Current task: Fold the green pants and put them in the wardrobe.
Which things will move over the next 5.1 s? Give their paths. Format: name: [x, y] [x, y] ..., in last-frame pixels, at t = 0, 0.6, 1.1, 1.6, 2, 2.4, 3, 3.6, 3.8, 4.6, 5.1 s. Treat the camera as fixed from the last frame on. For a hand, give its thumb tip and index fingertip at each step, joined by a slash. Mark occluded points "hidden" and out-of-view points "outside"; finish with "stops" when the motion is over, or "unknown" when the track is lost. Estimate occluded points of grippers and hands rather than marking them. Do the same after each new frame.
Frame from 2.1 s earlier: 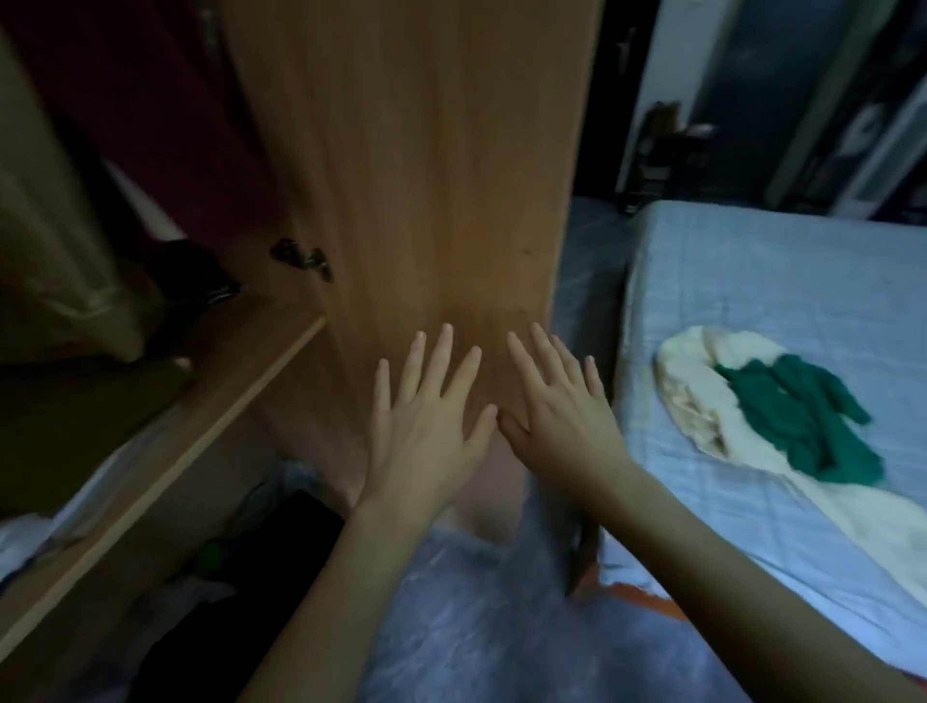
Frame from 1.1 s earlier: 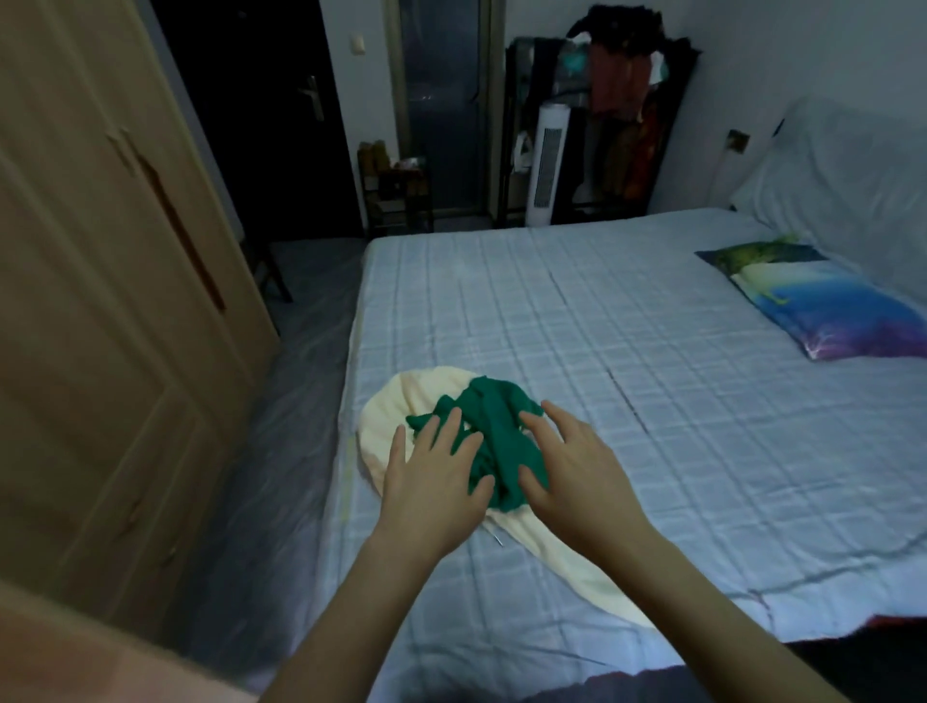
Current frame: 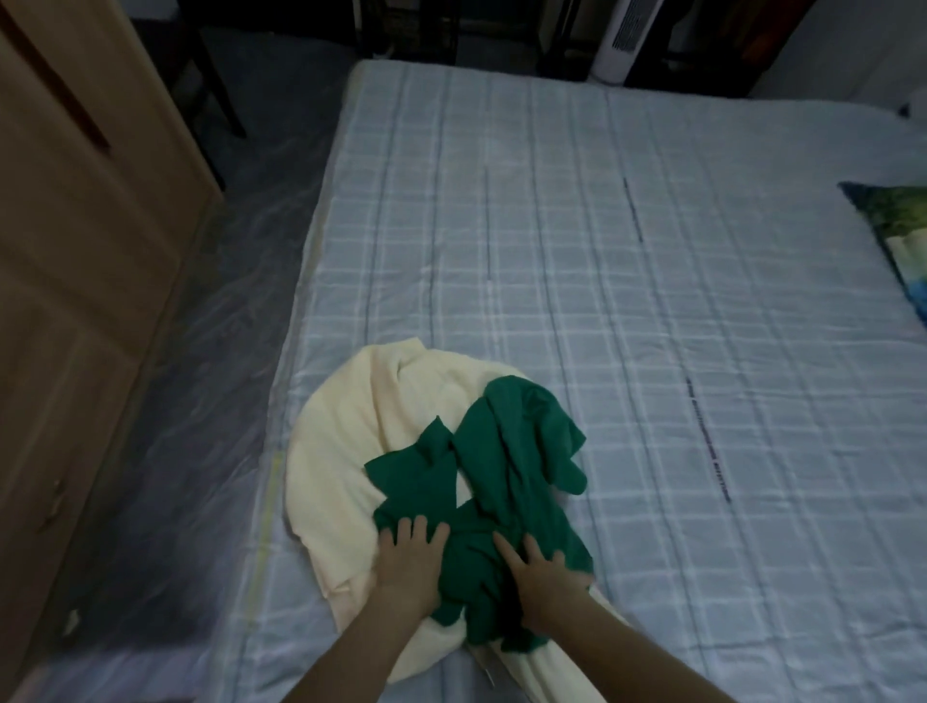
green pants: [485, 500] [584, 580] outside outside outside outside outside outside outside outside outside
left hand: [432, 591]/[437, 528] [463, 653]/[446, 633] outside outside outside outside outside outside outside unknown
right hand: [523, 607]/[498, 531] [748, 634]/[702, 601] outside outside outside outside outside outside outside unknown

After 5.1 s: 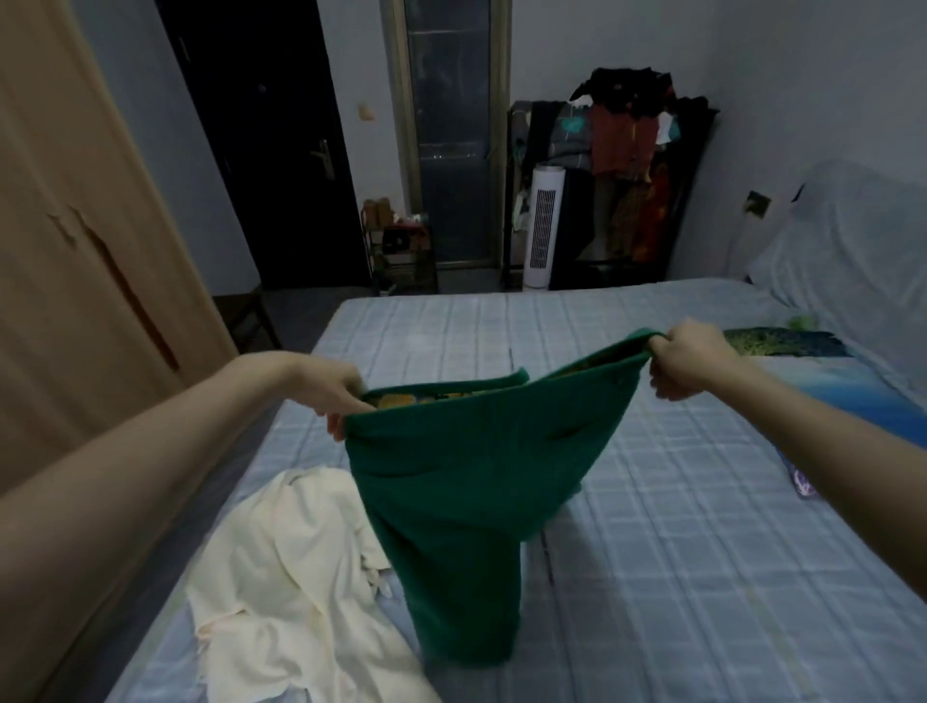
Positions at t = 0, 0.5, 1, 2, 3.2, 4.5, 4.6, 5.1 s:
green pants: [471, 486] [487, 459] [477, 515] [525, 252] [535, 563] [548, 559] [561, 556] [590, 563]
left hand: [384, 413]/[354, 440] [387, 340]/[404, 346] [418, 478]/[411, 458] [456, 156]/[455, 145] outside/[461, 687] [502, 600]/[483, 585] [544, 594]/[534, 571] [645, 671]/[646, 638]
right hand: [659, 341]/[658, 373] [640, 338]/[632, 338] [635, 436]/[613, 423] [659, 143]/[639, 134] outside/[650, 702] [528, 661]/[531, 654] [552, 671]/[557, 663] outside

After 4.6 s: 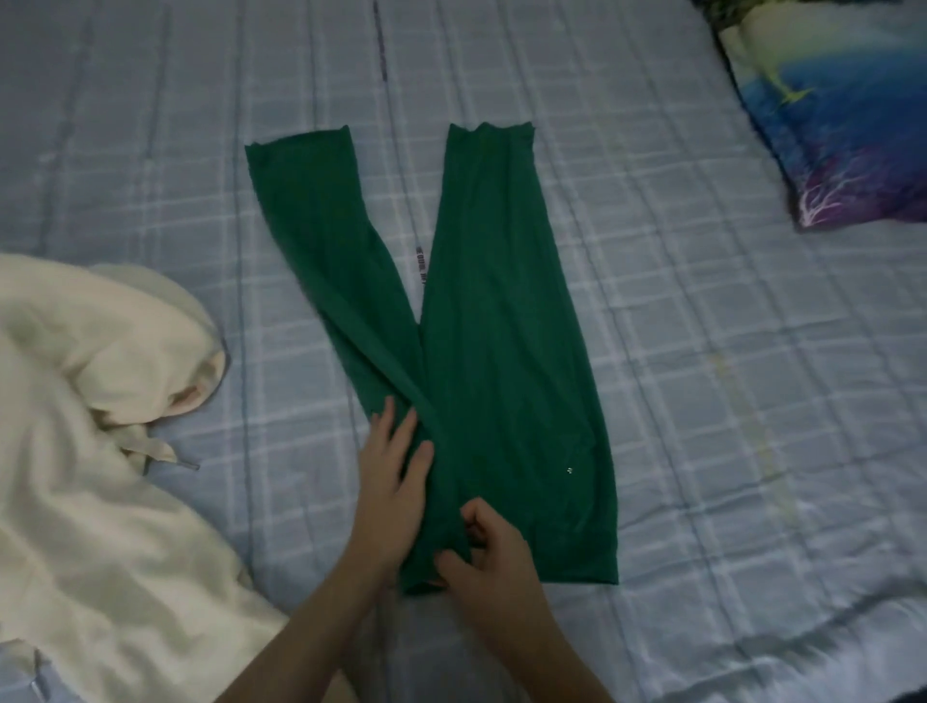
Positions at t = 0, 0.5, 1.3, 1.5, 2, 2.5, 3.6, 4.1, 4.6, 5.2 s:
green pants: [456, 370] [507, 359] [478, 302] [472, 300] [471, 282] [494, 279] [496, 296] [513, 374] [512, 361] [545, 562]
left hand: [427, 434]/[411, 398] [577, 490]/[579, 446] [379, 291]/[371, 269] [378, 281]/[361, 253] [379, 288]/[363, 254] [379, 294]/[364, 263] [379, 290]/[364, 256] [384, 345]/[361, 313] [471, 569]/[497, 537] outside
right hand: [439, 563]/[448, 548] [597, 556]/[617, 573] [489, 354]/[471, 309] [474, 313]/[485, 284] [386, 248]/[376, 225] [522, 140]/[538, 173] [476, 217]/[482, 180] [539, 583]/[548, 498] [573, 591]/[560, 516] outside

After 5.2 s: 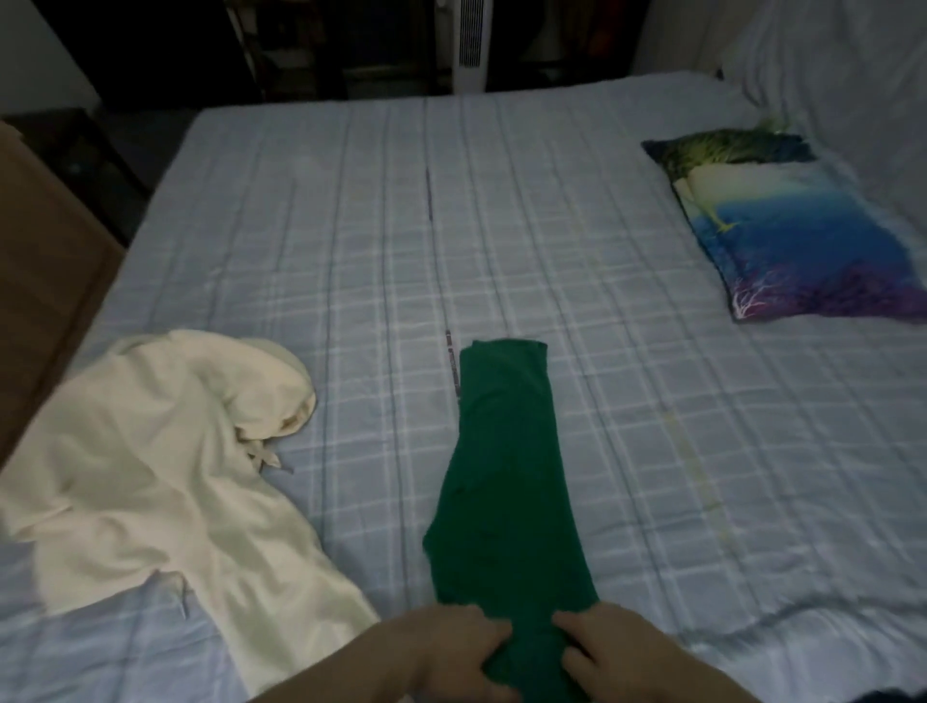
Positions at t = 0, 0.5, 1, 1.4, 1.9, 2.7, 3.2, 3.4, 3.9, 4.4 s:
green pants: [510, 507] [513, 479] [505, 427] [507, 437] [505, 335] [485, 451] [487, 495] [488, 513] [492, 485] [491, 482]
left hand: [528, 689]/[518, 643] [463, 453]/[467, 432] [475, 361]/[475, 353] [482, 368]/[492, 343] [486, 283]/[487, 273] [445, 528]/[469, 507] [459, 575]/[472, 557] [465, 593]/[474, 580] [457, 487]/[468, 474] [454, 456]/[455, 420]
right hand: [552, 650]/[546, 632] [565, 451]/[552, 441] [535, 357]/[531, 349] [526, 367]/[527, 344] [536, 277]/[539, 271] [555, 574]/[530, 531] [562, 634]/[532, 578] [526, 583]/[508, 565] [528, 472]/[521, 453] [517, 449]/[518, 425]

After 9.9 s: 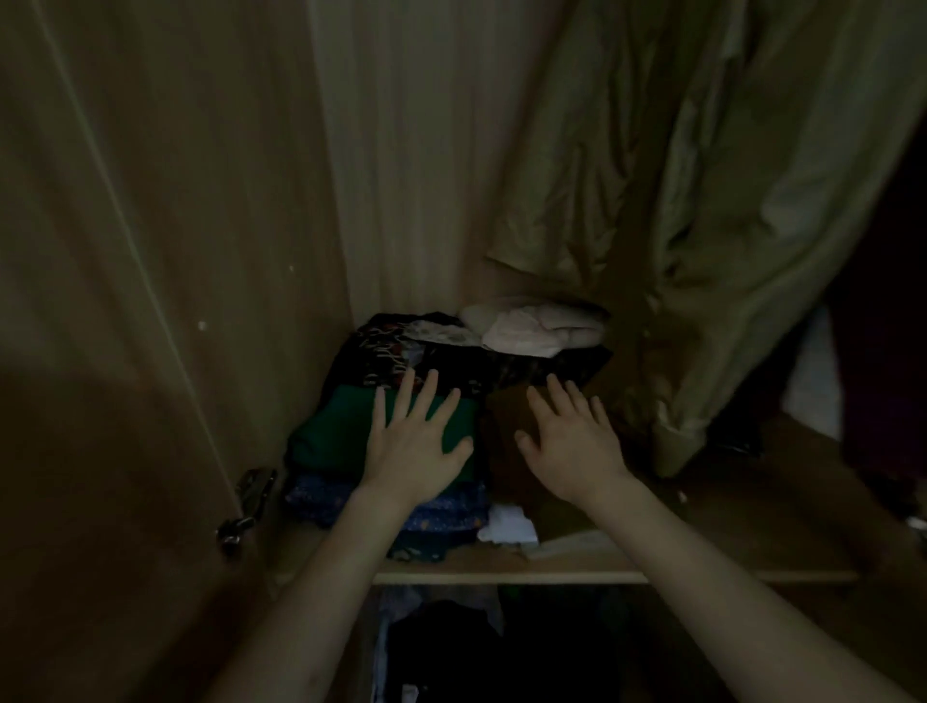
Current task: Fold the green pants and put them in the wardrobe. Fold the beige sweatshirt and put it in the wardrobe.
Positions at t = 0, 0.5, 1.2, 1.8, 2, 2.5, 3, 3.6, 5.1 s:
left hand: [471, 434]/[456, 382] outside/[827, 651] unknown
right hand: [517, 427]/[532, 380] outside unknown

